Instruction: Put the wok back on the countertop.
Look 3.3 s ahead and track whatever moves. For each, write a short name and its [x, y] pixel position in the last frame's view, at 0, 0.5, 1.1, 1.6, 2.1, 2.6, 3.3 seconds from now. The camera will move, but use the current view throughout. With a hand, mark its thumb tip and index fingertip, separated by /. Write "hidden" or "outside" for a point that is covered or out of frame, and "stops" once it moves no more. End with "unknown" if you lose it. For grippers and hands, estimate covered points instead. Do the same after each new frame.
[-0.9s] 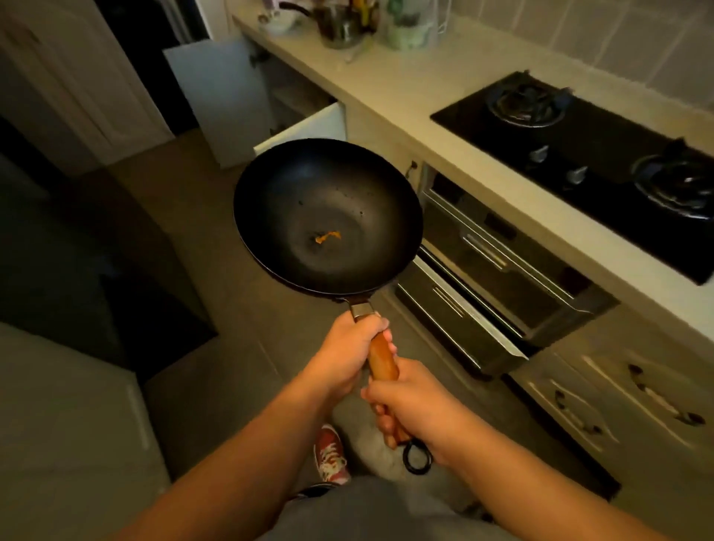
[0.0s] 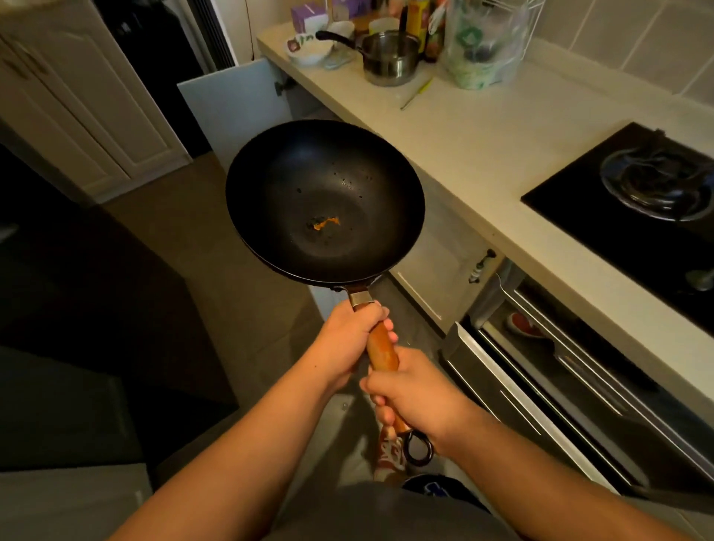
black wok with wooden handle: [326, 209] [348, 103] [404, 13] [518, 17] [534, 53] [537, 64] [533, 73]
left hand: [389, 311]/[392, 315] [393, 194]/[397, 199] [417, 105]/[415, 111] [492, 102]/[486, 107] [502, 117]/[494, 122] [499, 123]/[495, 121] [490, 131]/[486, 135]
right hand: [364, 387]/[372, 387] [374, 236]/[376, 236] [373, 132]/[375, 130] [441, 121]/[439, 122] [457, 124]/[455, 124] [455, 124]/[454, 122] [446, 126]/[444, 131]

